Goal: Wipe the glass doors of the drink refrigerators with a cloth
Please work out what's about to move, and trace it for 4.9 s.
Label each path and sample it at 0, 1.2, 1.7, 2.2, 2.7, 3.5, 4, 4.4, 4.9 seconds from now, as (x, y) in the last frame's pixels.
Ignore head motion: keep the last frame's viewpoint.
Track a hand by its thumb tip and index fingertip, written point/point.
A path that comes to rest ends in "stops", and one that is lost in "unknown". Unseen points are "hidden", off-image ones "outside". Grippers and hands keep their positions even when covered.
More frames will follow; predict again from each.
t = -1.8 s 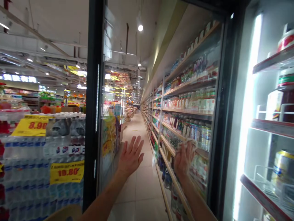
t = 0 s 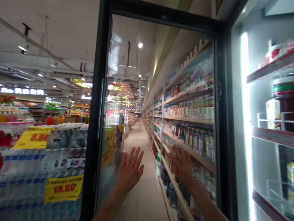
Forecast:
small pale wiping cloth: (177, 150) (182, 133) (185, 119) (204, 108) (163, 94) (111, 109) (132, 142) (147, 142) (157, 154)
left hand: (143, 164)/(143, 151) (157, 152)/(156, 139) unknown
right hand: (176, 161)/(171, 153) (182, 142)/(178, 134) (180, 127)/(177, 119) (191, 112)/(194, 102) (158, 105)/(156, 96) (111, 122)/(103, 113) (131, 156)/(123, 149) (143, 155)/(137, 146) (154, 163)/(153, 151)

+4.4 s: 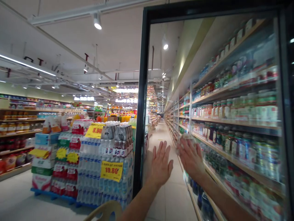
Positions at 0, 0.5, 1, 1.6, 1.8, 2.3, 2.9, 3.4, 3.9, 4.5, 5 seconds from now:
small pale wiping cloth: (186, 141) (197, 154) (209, 160) (209, 161) (247, 156) (221, 157) (269, 156) (232, 150) (277, 135) (208, 131) (235, 118)
left hand: (169, 160)/(170, 147) (179, 163)/(177, 151) (177, 160)/(175, 149) (178, 160)/(175, 148) (178, 160)/(175, 148) (176, 159)/(175, 147) (189, 160)/(187, 147) stops
right hand: (182, 153)/(176, 144) (194, 163)/(193, 151) (203, 171)/(197, 160) (208, 170)/(204, 157) (226, 165)/(230, 154) (219, 165)/(215, 153) (248, 161)/(256, 150) (230, 160)/(224, 148) (253, 138)/(257, 127) (212, 139)/(204, 131) (218, 131)/(217, 120)

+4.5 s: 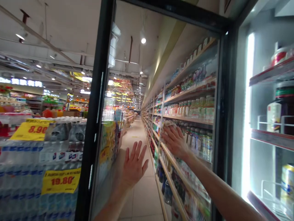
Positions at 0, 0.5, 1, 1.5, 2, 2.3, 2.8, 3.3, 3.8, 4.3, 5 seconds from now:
small pale wiping cloth: (168, 128) (188, 116) (159, 114) (161, 119) (176, 112) (170, 115) (200, 116) (174, 111) (155, 117) (183, 114) (153, 115)
left hand: (148, 158)/(146, 146) (148, 159)/(146, 147) (148, 160)/(146, 147) (147, 161)/(147, 148) (136, 139)/(134, 126) (132, 130)/(131, 117) (132, 130)/(130, 116) (132, 130)/(130, 116) (131, 129)/(130, 117) (131, 130)/(130, 117) (148, 122)/(151, 116)
right hand: (171, 136)/(165, 128) (175, 128)/(176, 117) (156, 126)/(151, 116) (162, 129)/(155, 122) (164, 124)/(166, 113) (163, 127)/(161, 115) (188, 120)/(193, 110) (171, 123)/(168, 114) (157, 126)/(150, 120) (176, 125)/(174, 115) (169, 129)/(173, 117)

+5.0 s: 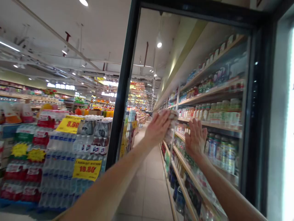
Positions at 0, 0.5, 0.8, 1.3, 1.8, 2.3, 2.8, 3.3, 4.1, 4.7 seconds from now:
small pale wiping cloth: (171, 118) (166, 118) (172, 163) (139, 118) (155, 155) (174, 168) (171, 121) (182, 146) (163, 129) (171, 128)
left hand: (167, 125)/(169, 119) (165, 134)/(173, 125) (164, 166)/(175, 161) (143, 136)/(147, 126) (150, 165)/(158, 157) (169, 171)/(180, 168) (172, 142)/(177, 132) (175, 147)/(184, 142) (158, 137)/(167, 130) (163, 131)/(171, 124)
right hand: (188, 133)/(192, 121) (189, 134)/(191, 122) (188, 134)/(189, 123) (188, 134)/(188, 123) (189, 136)/(188, 125) (193, 137)/(195, 126) (198, 137)/(196, 127) stops

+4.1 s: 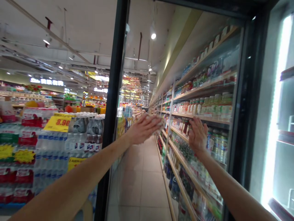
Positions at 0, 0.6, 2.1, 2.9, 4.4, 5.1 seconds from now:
small pale wiping cloth: (157, 123) (165, 122) (153, 97) (167, 132) (146, 120) (177, 126)
left hand: (152, 131)/(161, 124) (157, 125)/(165, 118) (160, 116)/(163, 105) (160, 133)/(169, 127) (146, 136)/(151, 126) (171, 133)/(179, 125)

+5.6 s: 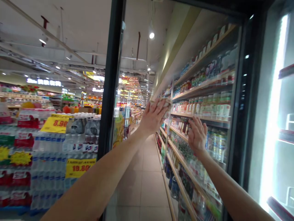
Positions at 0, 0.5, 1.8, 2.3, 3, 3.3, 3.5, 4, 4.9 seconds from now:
small pale wiping cloth: (164, 106) (175, 126) (204, 108) (178, 122) (210, 136) (207, 141) (170, 146) (202, 151) (221, 165)
left hand: (166, 123)/(170, 112) (168, 130)/(175, 121) (152, 127)/(152, 114) (151, 137)/(152, 125) (152, 148)/(153, 136) (153, 149)/(153, 137) (153, 149)/(153, 137) (153, 149)/(153, 136) (149, 159)/(152, 148)
right hand: (190, 130)/(188, 120) (190, 130)/(188, 120) (192, 118)/(196, 108) (178, 131)/(176, 128) (195, 143)/(203, 133) (192, 148)/(198, 138) (174, 155)/(173, 145) (192, 159)/(195, 148) (207, 166)/(218, 159)

